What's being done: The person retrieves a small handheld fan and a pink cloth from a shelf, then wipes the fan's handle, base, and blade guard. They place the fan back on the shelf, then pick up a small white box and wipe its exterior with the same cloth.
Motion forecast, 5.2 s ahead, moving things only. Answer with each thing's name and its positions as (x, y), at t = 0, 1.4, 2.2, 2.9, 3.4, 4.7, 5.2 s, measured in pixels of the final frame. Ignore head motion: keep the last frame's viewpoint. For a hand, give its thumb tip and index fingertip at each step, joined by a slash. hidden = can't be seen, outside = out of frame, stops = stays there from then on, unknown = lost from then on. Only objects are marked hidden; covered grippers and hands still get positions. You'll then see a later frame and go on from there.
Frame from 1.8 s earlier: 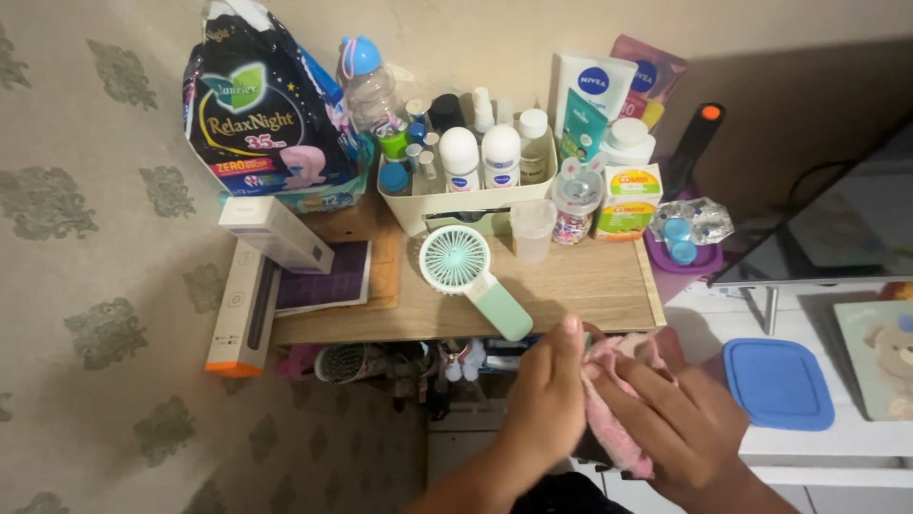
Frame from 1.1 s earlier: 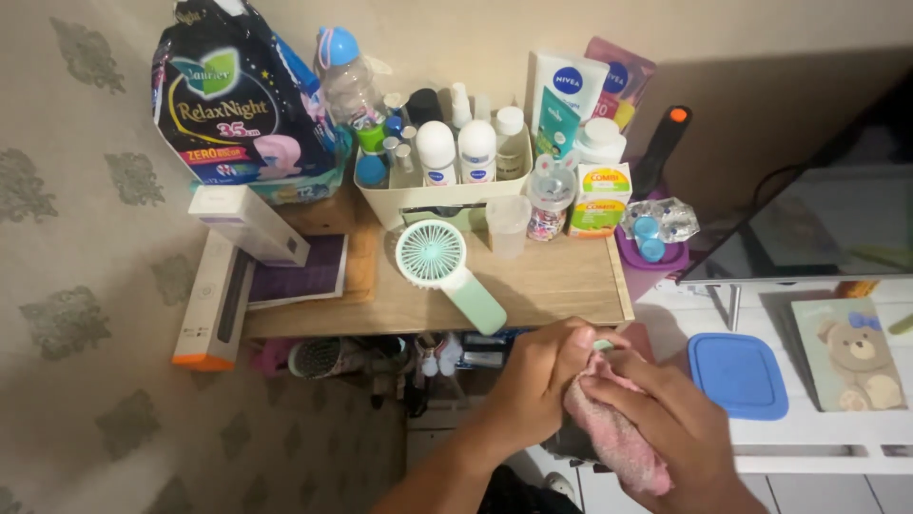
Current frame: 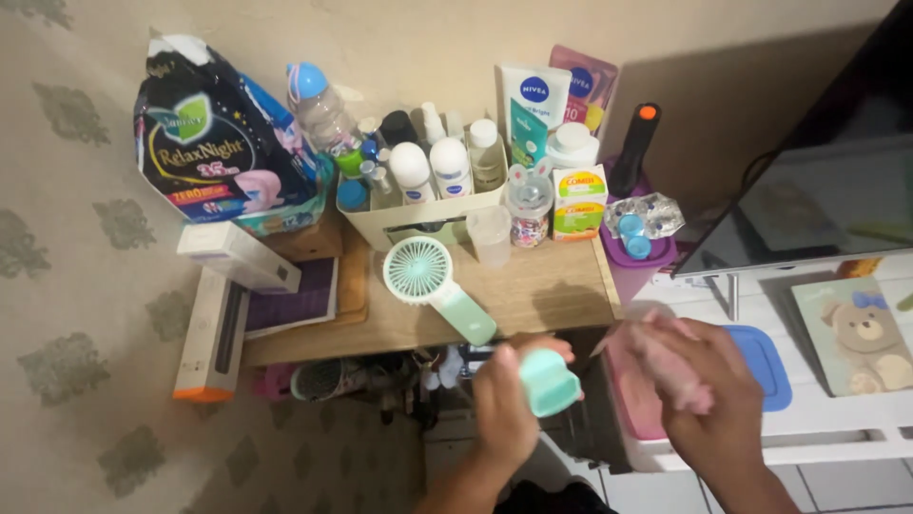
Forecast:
mint fan stand base: (548, 381) (569, 366) (565, 392) (595, 397) (555, 365) (547, 280) (541, 288)
pink cloth: (663, 364) (594, 450) (645, 382) (662, 410) (615, 339) (593, 285) (592, 290)
left hand: (500, 350)/(566, 354) (533, 338)/(568, 330) (528, 351)/(570, 356) (558, 401)/(593, 370) (531, 372)/(535, 352) (562, 292)/(527, 274) (509, 302)/(441, 276)
right hand: (678, 388)/(655, 329) (587, 429)/(573, 411) (653, 397)/(640, 348) (639, 389)/(620, 388) (579, 337)/(576, 308) (590, 299)/(592, 270) (597, 309)/(591, 273)

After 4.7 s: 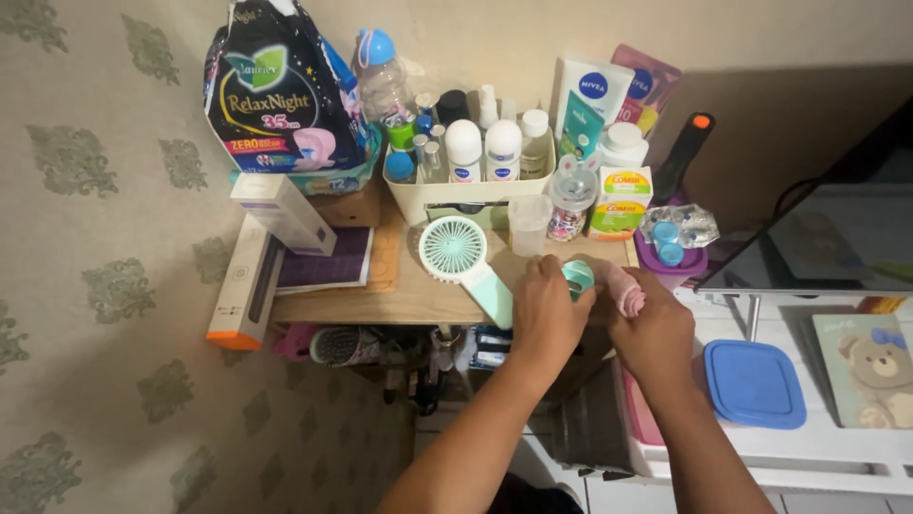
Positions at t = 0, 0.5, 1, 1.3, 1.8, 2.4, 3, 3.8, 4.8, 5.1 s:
white and mint handheld fan: (462, 258) (462, 258) (459, 279) (477, 334) (505, 400) (537, 390) (572, 389) (521, 397) (446, 259) (466, 268)
pink cloth: (621, 288) (620, 292) (621, 295) (657, 309) (573, 369) (619, 433) outside (526, 481) (460, 348) (485, 347)
mint fan handle cover: (491, 297) (491, 297) (455, 322) (443, 404) (451, 451) (490, 469) (543, 484) (480, 500) (393, 320) (402, 321)
left hand: (589, 292)/(556, 270) (539, 294)/(473, 263) (480, 332)/(407, 285) (472, 409)/(459, 348) (479, 470)/(482, 361) (495, 410)/(522, 371) (532, 415)/(559, 383) (478, 409)/(531, 420) (426, 296)/(460, 268) (437, 305)/(467, 270)
right hand: (617, 301)/(621, 273) (622, 311)/(620, 277) (619, 315)/(619, 275) (640, 306)/(627, 283) (542, 378)/(523, 363) (590, 436)/(649, 395) outside/(540, 513) (515, 479)/(511, 451) (452, 370)/(446, 324) (506, 357)/(478, 316)

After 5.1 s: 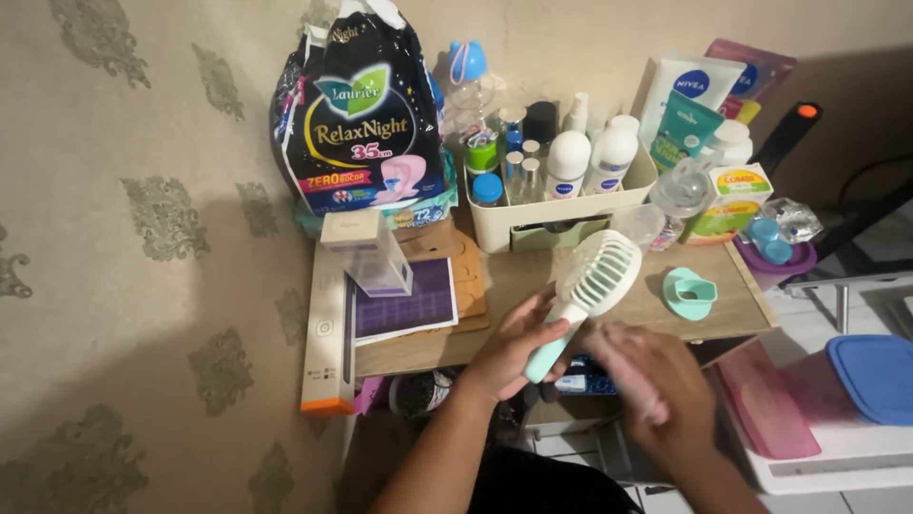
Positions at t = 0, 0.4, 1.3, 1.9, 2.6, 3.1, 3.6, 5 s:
white and mint handheld fan: (591, 287) (590, 277) (567, 285) (598, 299) (600, 304) (599, 302) (593, 311) (622, 352)
pink cloth: (629, 374) (558, 367) (657, 358) (647, 330) (538, 366) (569, 363) (601, 384) (663, 382)
mint fan handle cover: (546, 356) (562, 325) (538, 337) (549, 336) (560, 323) (535, 339) (537, 338) (595, 422)
left hand: (565, 331)/(573, 289) (550, 299)/(574, 300) (555, 357)/(525, 271) (565, 362)/(545, 301) (549, 351)/(552, 310) (563, 358)/(549, 306) (556, 357)/(544, 317) (604, 446)/(604, 348)
right hand: (651, 383)/(621, 340) (563, 379)/(548, 346) (630, 363)/(630, 333) (624, 338)/(611, 305) (560, 377)/(531, 341) (573, 391)/(559, 340) (623, 411)/(591, 359) (653, 414)/(635, 368)

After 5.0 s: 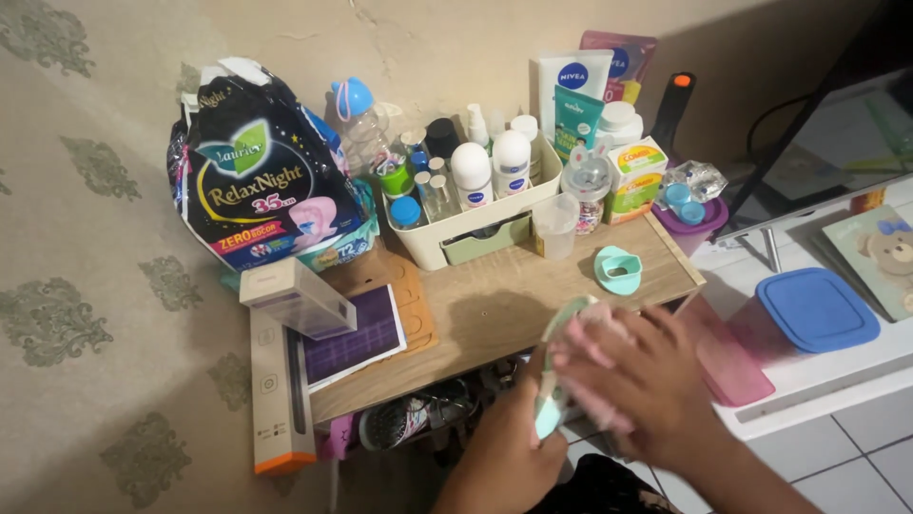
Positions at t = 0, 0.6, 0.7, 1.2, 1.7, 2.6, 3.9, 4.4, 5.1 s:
white and mint handheld fan: (559, 343) (595, 380) (595, 379) (595, 365) (614, 375) (577, 357) (578, 356) (563, 353) (581, 355)
pink cloth: (596, 364) (691, 339) (717, 321) (687, 335) (709, 345) (652, 317) (666, 337) (653, 349) (693, 338)
mint fan handle cover: (546, 415) (541, 414) (542, 414) (547, 411) (564, 435) (546, 422) (537, 409) (547, 438) (531, 406)
left hand: (557, 437)/(545, 342) (566, 431)/(515, 327) (558, 424)/(542, 348) (561, 406)/(552, 357) (594, 464)/(603, 398) (550, 452)/(567, 348) (562, 424)/(560, 345) (550, 378)/(555, 370) (584, 400)/(560, 338)
right hand: (598, 396)/(564, 358) (688, 327)/(645, 321) (714, 320)/(686, 303) (669, 359)/(655, 314) (665, 362)/(669, 316) (650, 337)/(629, 305) (628, 366)/(621, 305) (629, 374)/(621, 330) (690, 337)/(669, 311)

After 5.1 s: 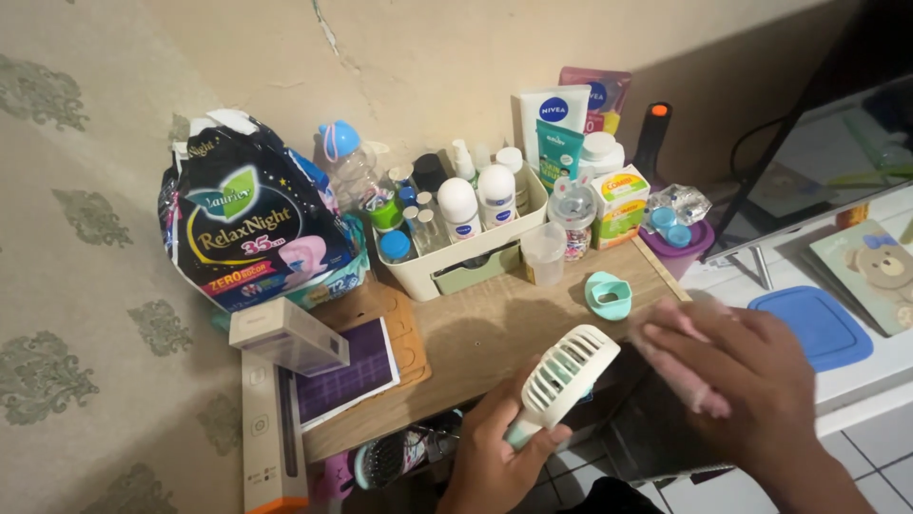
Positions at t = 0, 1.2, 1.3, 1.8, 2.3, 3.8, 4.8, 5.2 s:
white and mint handheld fan: (564, 381) (543, 361) (536, 359) (518, 341) (492, 322) (464, 302) (529, 409) (545, 431)
pink cloth: (676, 360) (621, 333) (610, 349) (609, 368) (519, 452) (516, 326) stops
mint fan handle cover: (515, 435) (534, 448) (527, 447) (519, 433) (502, 393) (514, 352) (618, 375) (634, 363)
left hand: (567, 428)/(542, 364) (513, 385)/(551, 387) (509, 383)/(544, 386) (488, 365)/(525, 369) (457, 358)/(497, 342) (465, 336)/(482, 292) (521, 428)/(496, 362) (564, 472)/(530, 429)
right hand: (673, 359)/(649, 334) (620, 335)/(595, 306) (613, 357)/(598, 308) (612, 374)/(592, 334) (519, 472)/(502, 437) (501, 339)/(496, 329) (600, 383)/(594, 352) (677, 360)/(637, 320)

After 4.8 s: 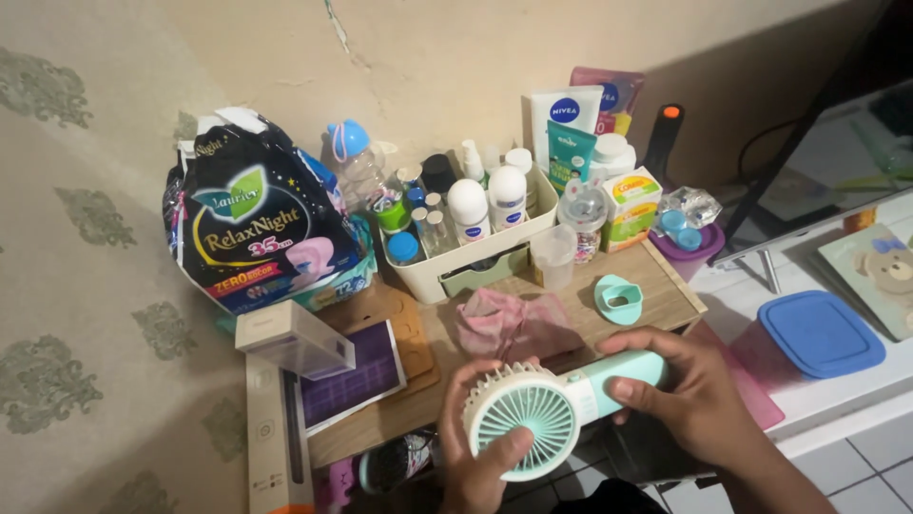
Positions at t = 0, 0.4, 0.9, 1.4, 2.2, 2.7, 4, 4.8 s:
white and mint handheld fan: (536, 415) (553, 438) (649, 456) (583, 443) (577, 458) stops
mint fan handle cover: (628, 380) (644, 368) (739, 351) (733, 325) (693, 361) (692, 366) (722, 346) (719, 355)
left hand: (529, 435)/(502, 367) (573, 481)/(538, 436) (640, 494)/(648, 439) (543, 488)/(562, 395) (551, 506)/(569, 414) (556, 492)/(574, 408) (547, 487)/(567, 402) (546, 486)/(569, 401)
right hand: (609, 388)/(601, 356) (688, 365)/(645, 323) (749, 298)/(748, 305) (763, 307)/(739, 273) (699, 351)/(690, 312) (692, 356)/(691, 320) (743, 324)/(728, 297) (746, 335)/(736, 306)

